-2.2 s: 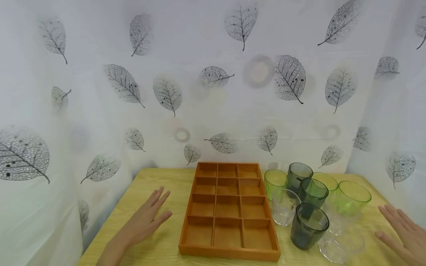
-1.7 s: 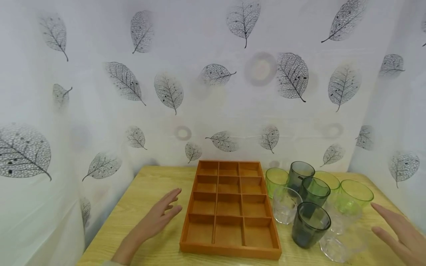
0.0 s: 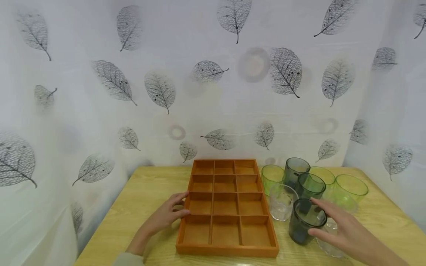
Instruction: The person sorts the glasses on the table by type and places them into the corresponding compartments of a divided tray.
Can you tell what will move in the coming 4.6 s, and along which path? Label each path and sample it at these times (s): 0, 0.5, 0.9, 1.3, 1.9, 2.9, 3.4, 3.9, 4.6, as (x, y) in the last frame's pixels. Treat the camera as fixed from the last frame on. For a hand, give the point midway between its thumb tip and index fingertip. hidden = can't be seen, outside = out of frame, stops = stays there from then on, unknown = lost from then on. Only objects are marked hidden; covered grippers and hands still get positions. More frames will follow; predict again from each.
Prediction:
dark gray glass: (307, 221) (306, 221) (304, 222) (304, 223) (270, 203) (224, 182) (210, 173) (202, 170) (199, 176)
right hand: (309, 215) (306, 215) (305, 217) (304, 213) (269, 190) (220, 170) (208, 160) (199, 159) (196, 169)

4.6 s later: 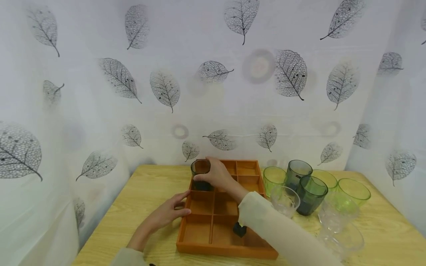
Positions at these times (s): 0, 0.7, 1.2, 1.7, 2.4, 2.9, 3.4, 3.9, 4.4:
right hand: (198, 168) (216, 169) (234, 174) (252, 176) (284, 181) (306, 183) (329, 184) (328, 185) (320, 185)

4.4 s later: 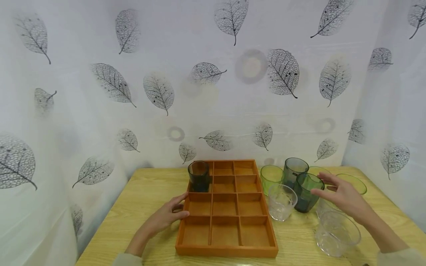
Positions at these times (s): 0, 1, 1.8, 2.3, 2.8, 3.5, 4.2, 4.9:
dark gray glass: (308, 193) (308, 193) (312, 197) (314, 200) (306, 212) (268, 215) (243, 197) (235, 179)
right hand: (316, 182) (309, 184) (315, 186) (318, 189) (308, 200) (268, 201) (242, 184) (235, 166)

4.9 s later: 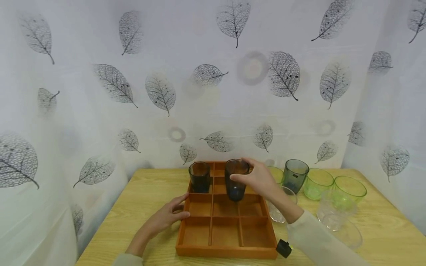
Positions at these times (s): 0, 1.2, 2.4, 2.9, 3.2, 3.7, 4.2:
dark gray glass: (236, 180) (224, 178) stops
right hand: (236, 167) (223, 169) (250, 170) (269, 172) (283, 174) (305, 175) (323, 172)

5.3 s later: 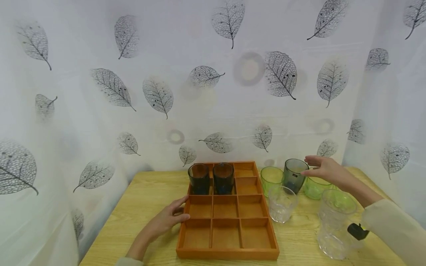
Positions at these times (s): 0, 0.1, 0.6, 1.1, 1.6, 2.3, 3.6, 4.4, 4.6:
dark gray glass: (294, 175) (294, 175) (294, 176) (294, 176) (298, 176) (315, 184) (290, 212) (259, 189) (257, 184)
right hand: (303, 165) (301, 166) (297, 167) (296, 168) (302, 166) (320, 169) (292, 196) (260, 175) (258, 169)

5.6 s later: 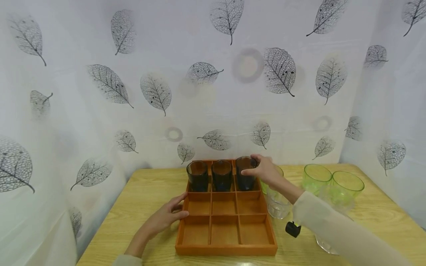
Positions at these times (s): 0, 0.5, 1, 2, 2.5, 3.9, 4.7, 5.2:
clear glass: (279, 203) (279, 203) (279, 203) (279, 203) (281, 201) (284, 198) (240, 197) (216, 196)
right hand: (246, 164) (251, 163) (270, 164) (289, 186) (285, 195) (284, 190) (240, 189) (215, 188)

